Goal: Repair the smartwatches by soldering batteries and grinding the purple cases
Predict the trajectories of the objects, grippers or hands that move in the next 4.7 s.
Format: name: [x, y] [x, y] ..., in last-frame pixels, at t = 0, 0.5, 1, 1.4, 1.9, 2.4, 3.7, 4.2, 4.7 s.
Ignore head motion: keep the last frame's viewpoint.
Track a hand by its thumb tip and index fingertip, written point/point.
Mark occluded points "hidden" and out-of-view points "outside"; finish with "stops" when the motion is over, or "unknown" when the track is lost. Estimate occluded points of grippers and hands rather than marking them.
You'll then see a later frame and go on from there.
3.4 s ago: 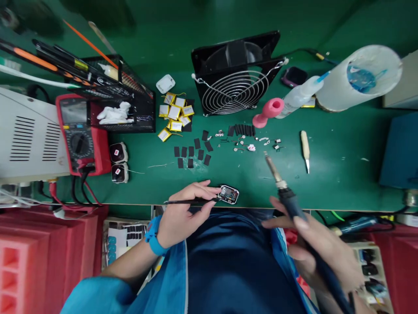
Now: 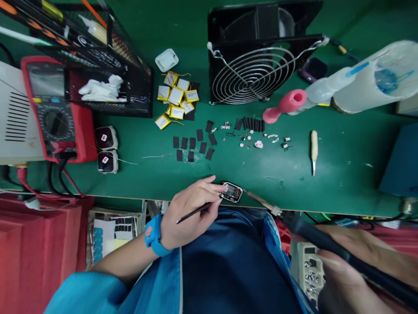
black tweezers: [194, 213] [193, 200] [191, 184] [266, 190] [287, 190] stops
smartwatch body with wired battery: [231, 192] [231, 184] [231, 184] [235, 188] [220, 177] [229, 215] [204, 222] [185, 181] [188, 179]

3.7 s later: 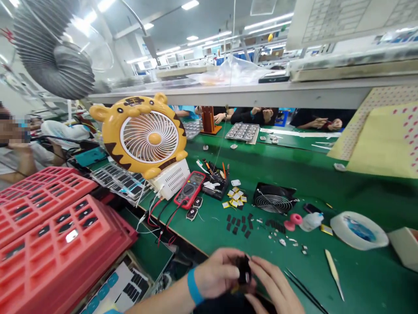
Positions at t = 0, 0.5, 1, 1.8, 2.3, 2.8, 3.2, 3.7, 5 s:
smartwatch body with wired battery: [244, 271] [236, 237] stops
left hand: [238, 272]/[247, 259] [235, 242]/[239, 230] [237, 240]/[241, 228] [238, 239]/[242, 227] [238, 239]/[242, 228] [238, 238]/[241, 227] [237, 238]/[241, 227] [235, 241]/[240, 229] [238, 240]/[242, 229]

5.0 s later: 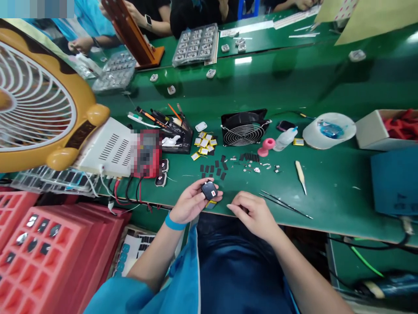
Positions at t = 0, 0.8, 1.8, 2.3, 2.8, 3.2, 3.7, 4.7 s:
black tweezers: [285, 204] [285, 204] [285, 204] [286, 204] [288, 204] [289, 204] [291, 203] [290, 221]
smartwatch body with wired battery: [209, 190] [209, 193] [211, 189] [213, 189] [214, 189] [216, 189] [229, 191] [254, 205]
left hand: [207, 195]/[212, 181] [209, 197]/[205, 193] [209, 193]/[212, 180] [210, 193]/[214, 179] [212, 194]/[214, 179] [213, 193]/[214, 179] [228, 199]/[231, 185] [249, 211]/[243, 213]
right hand: [229, 205]/[234, 214] [192, 195]/[194, 195] [235, 199]/[236, 186] [282, 206]/[281, 201] [289, 208]/[289, 204] [291, 208]/[292, 205] [303, 211]/[301, 214] [268, 222]/[267, 215]

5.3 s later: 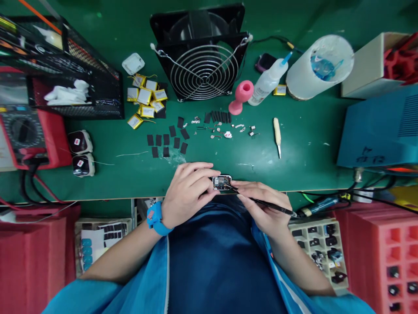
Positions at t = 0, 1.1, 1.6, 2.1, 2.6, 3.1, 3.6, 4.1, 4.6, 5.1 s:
black tweezers: [263, 201] [266, 196] stops
left hand: [218, 188]/[210, 195] [217, 188]/[211, 195] [217, 188]/[210, 195] [217, 188]/[209, 195] [217, 189]/[210, 193] [168, 171]/[161, 180] [171, 168]/[164, 177] stops

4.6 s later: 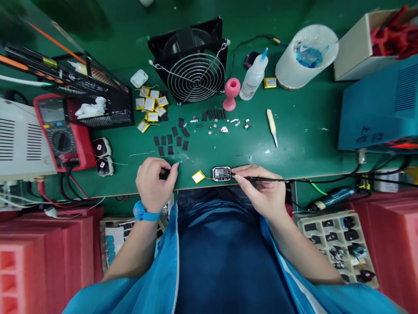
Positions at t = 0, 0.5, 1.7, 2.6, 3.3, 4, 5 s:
left hand: [175, 163]/[170, 172] [175, 163]/[169, 172] [175, 163]/[169, 171] [174, 163]/[170, 172] [174, 163]/[170, 172] [173, 165]/[167, 180] [217, 181]/[203, 187]

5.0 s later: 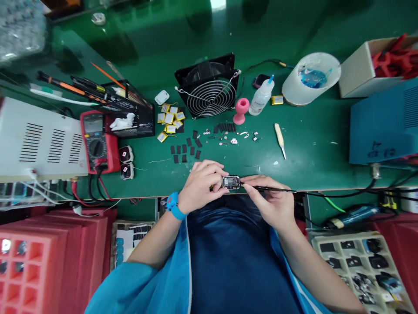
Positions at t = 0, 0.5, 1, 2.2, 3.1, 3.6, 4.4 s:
left hand: [226, 189]/[213, 193] [225, 188]/[212, 192] [224, 186]/[210, 191] [225, 186]/[212, 192] [225, 186]/[212, 192] [225, 186]/[212, 192] [230, 186]/[222, 191]

